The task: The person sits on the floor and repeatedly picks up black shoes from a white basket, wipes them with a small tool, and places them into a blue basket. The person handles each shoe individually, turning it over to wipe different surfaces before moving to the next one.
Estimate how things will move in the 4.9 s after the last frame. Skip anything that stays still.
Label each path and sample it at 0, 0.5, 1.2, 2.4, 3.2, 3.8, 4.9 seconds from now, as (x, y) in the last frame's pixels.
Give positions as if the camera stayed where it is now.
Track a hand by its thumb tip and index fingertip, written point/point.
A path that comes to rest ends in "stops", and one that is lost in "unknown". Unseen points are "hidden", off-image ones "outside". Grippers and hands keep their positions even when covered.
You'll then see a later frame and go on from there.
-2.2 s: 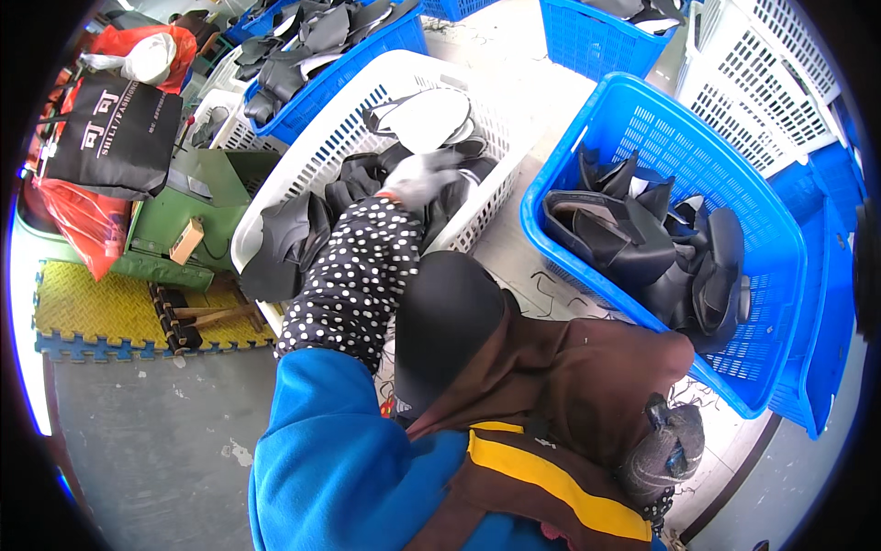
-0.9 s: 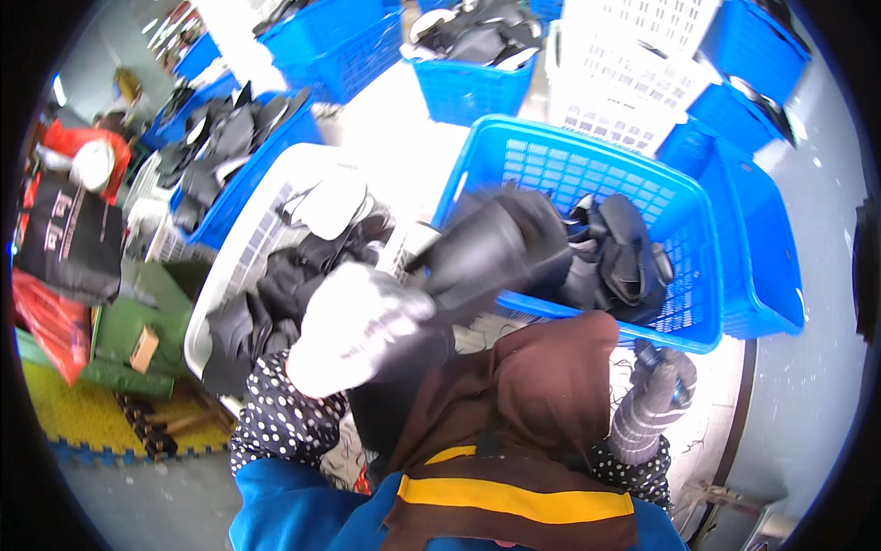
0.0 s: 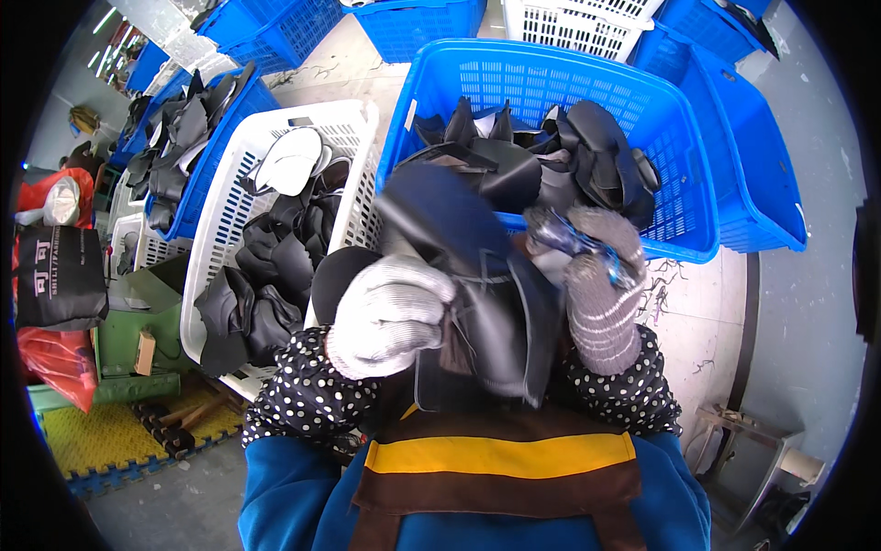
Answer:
small blue handheld tool: (578, 244) (574, 248) (577, 270) (509, 375) (541, 327) (631, 253) (605, 338)
black leather shoe upper: (475, 289) (506, 300) (509, 281) (514, 268) (510, 276) (501, 245) (518, 253)
left hand: (426, 349)/(432, 336) (469, 307)/(477, 274) (497, 269)/(503, 274) (498, 266)/(503, 270) (426, 222)/(423, 214) (482, 311)/(516, 309) (487, 330)/(527, 325)
right hand: (557, 271)/(575, 231) (549, 267)/(566, 231) (564, 269)/(569, 248) (487, 390)/(480, 359) (507, 348)/(508, 307) (640, 243)/(627, 235) (565, 335)/(578, 312)

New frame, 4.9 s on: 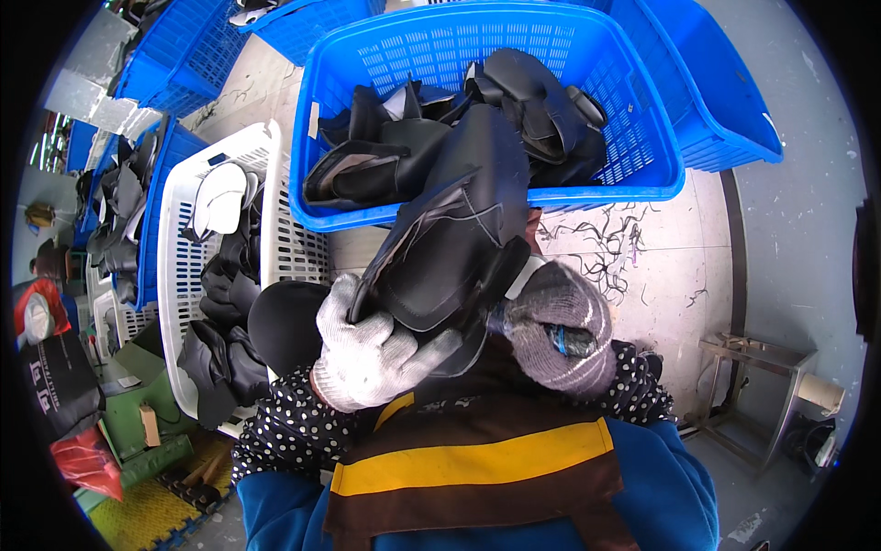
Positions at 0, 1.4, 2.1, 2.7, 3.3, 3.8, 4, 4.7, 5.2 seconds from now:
small blue handheld tool: (548, 332) (544, 321) (461, 322) (540, 259) (501, 289) (491, 276) (496, 288) (491, 333) (449, 401)
black leather shoe upper: (452, 237) (521, 129) stops
black leather shoe upper: (207, 369) (207, 369) (202, 373) (316, 299) (428, 311) (430, 311) (437, 306) (440, 309) (436, 285)
left hand: (413, 346)/(453, 334) (437, 165)/(430, 106) (202, 346)/(200, 346) (325, 351)/(340, 322) (387, 246)/(400, 234) (447, 358)/(439, 286) (442, 339)/(432, 314) (422, 309)/(428, 308) (420, 291)/(427, 298)
right hand: (501, 336)/(507, 310) (445, 308)/(438, 285) (405, 309)/(410, 290) (537, 265)/(550, 224) (477, 307)/(479, 265) (482, 287)/(480, 257) (482, 292)/(476, 266) (475, 344)/(471, 311) (436, 416)/(404, 384)

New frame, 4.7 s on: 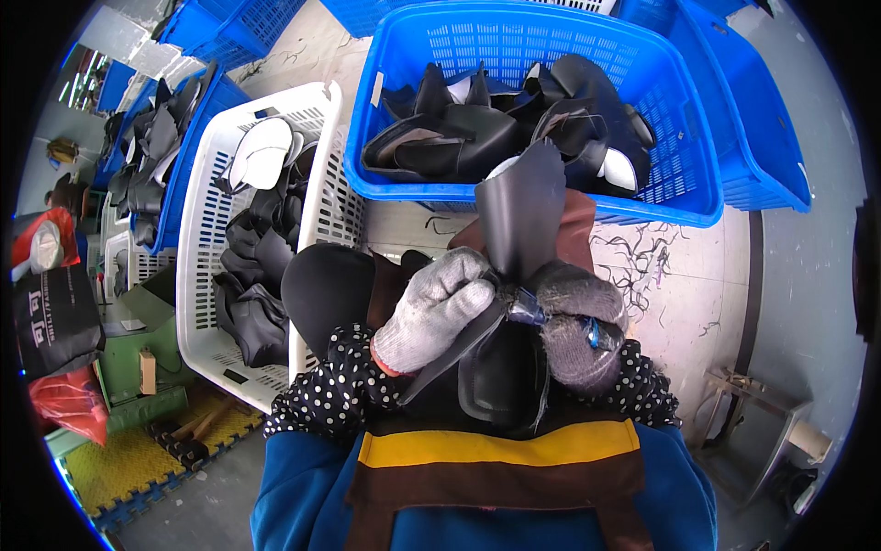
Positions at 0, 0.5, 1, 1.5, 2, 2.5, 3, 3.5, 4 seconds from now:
small blue handheld tool: (553, 320) (500, 382) (442, 394) (528, 310) (608, 258) (603, 272) (563, 353) (511, 395) (612, 344)
black leather shoe upper: (509, 289) (506, 268) (495, 256) (498, 252) (517, 227) (517, 229) (520, 231) (528, 233) (618, 110)
left hand: (487, 288)/(487, 289) (484, 270)/(486, 279) (485, 253)/(494, 259) (503, 381)/(473, 345) (438, 322)/(457, 322) (441, 323)/(459, 321) (450, 327)/(474, 316) (466, 324)/(477, 315) (545, 103)/(549, 98)
right hand: (536, 329)/(539, 296) (480, 397)/(460, 360) (463, 416)/(431, 396) (499, 331)/(499, 290) (607, 246)/(600, 234) (597, 259)/(599, 248) (533, 359)/(533, 321) (489, 393)/(493, 355) (583, 359)/(591, 333)

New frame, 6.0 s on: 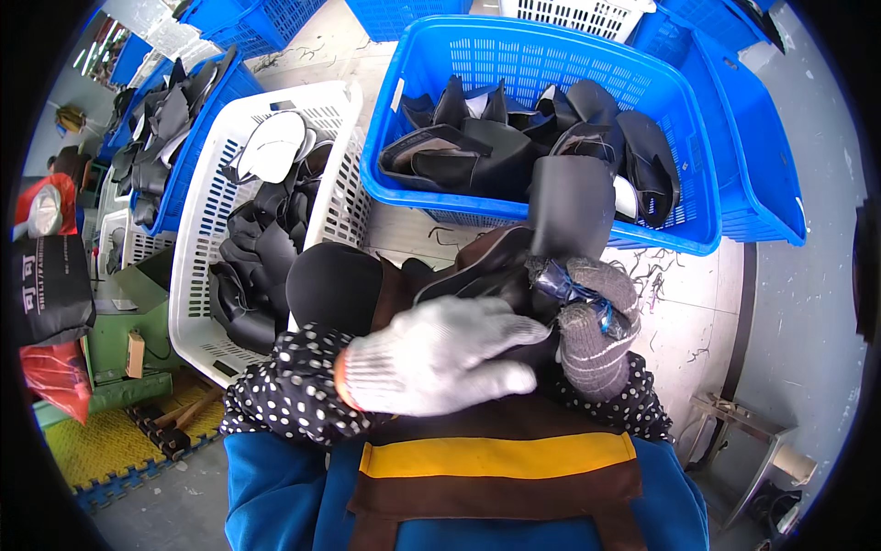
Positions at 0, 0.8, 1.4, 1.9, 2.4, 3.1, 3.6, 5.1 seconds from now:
small blue handheld tool: (575, 296) (589, 317) (550, 303) (536, 352) (469, 405) (480, 382) (608, 267) (579, 372)
black leather shoe upper: (530, 255) (508, 297) (493, 284) (498, 285) (511, 263) (497, 271) (511, 215) (526, 232)
left hand: (525, 371)/(533, 334) (498, 308)/(495, 304) (474, 296)/(478, 289) (480, 280)/(477, 293) (483, 260)/(484, 277) (426, 220)/(436, 217) (472, 310)/(503, 276) (475, 323)/(508, 305)
right hand: (555, 316)/(571, 280) (603, 329)/(588, 295) (525, 305)/(532, 281) (504, 371)/(499, 323) (459, 400)/(436, 373) (475, 391)/(452, 363) (570, 280)/(591, 246) (543, 374)/(549, 339)

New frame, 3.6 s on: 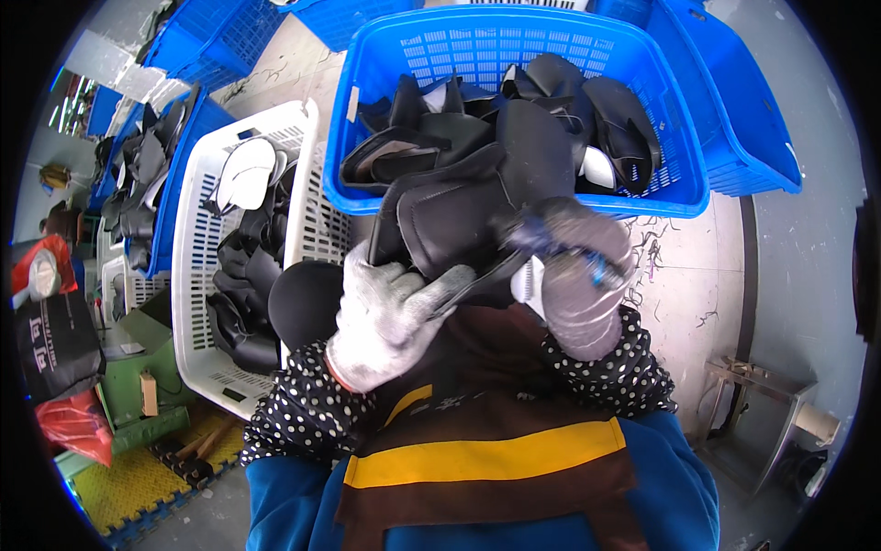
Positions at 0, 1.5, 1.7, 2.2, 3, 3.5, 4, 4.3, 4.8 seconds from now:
small blue handheld tool: (564, 251) (554, 365) (558, 391) (509, 399) (538, 322) (467, 317) (451, 321) (468, 325) (497, 381)
black leather shoe upper: (475, 207) (493, 220) (508, 225) (505, 223) (483, 78) (509, 80) stops
black leather shoe upper: hidden hidden hidden hidden hidden (229, 277) (229, 277) (236, 272) (187, 212)
left hand: (438, 311)/(460, 274) (442, 324)/(471, 303) (446, 324)/(467, 302) (448, 328)/(469, 296) (369, 99)/(369, 89) (282, 289)/(261, 272) (287, 267)/(289, 252) (229, 263)/(225, 263) (138, 237)/(131, 207)
right hand: (525, 270)/(542, 230) (516, 370)/(514, 334) (517, 372)/(510, 337) (486, 399)/(480, 362) (470, 316)/(463, 270) (413, 302)/(403, 263) (412, 305)/(405, 266) (416, 312)/(408, 272) (437, 367)/(423, 318)

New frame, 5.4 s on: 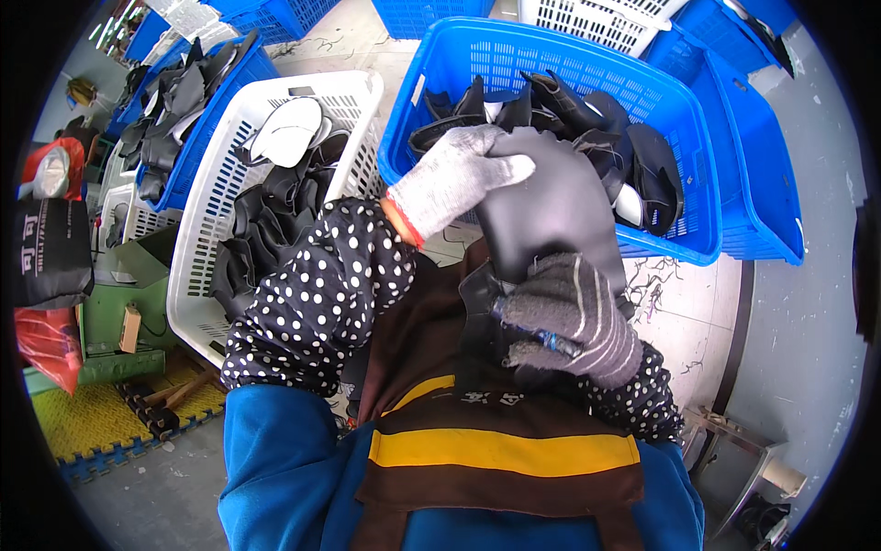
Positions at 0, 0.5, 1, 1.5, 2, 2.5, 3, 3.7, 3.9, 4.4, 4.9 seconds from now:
small blue handheld tool: (540, 332) (640, 251) (604, 284) (576, 276) (563, 324) (508, 378) (459, 381) (581, 245) (628, 235) (620, 260) (631, 300)
black leather shoe upper: (544, 241) (556, 255) (537, 272) (533, 259) (525, 269) (529, 256) (528, 257) (515, 234) (529, 232) (528, 242) (536, 248)
left hand: (531, 167)/(534, 153) (524, 242)/(528, 212) (494, 261)/(509, 265) (509, 280)/(513, 276) (508, 266)/(515, 269) (508, 258)/(514, 266) (505, 251)/(511, 264) (502, 308)/(518, 271) (474, 303)/(508, 296) (472, 326)/(507, 324) (475, 324)/(514, 317)
right hand: (512, 361)/(501, 309) (666, 265)/(640, 224) (586, 294)/(594, 260) (566, 278)/(566, 253) (527, 340)/(525, 295) (488, 385)/(475, 362) (482, 391)/(464, 371) (558, 254)/(570, 227) (629, 231)/(624, 213) (623, 243)/(614, 244) (606, 287)/(612, 278)

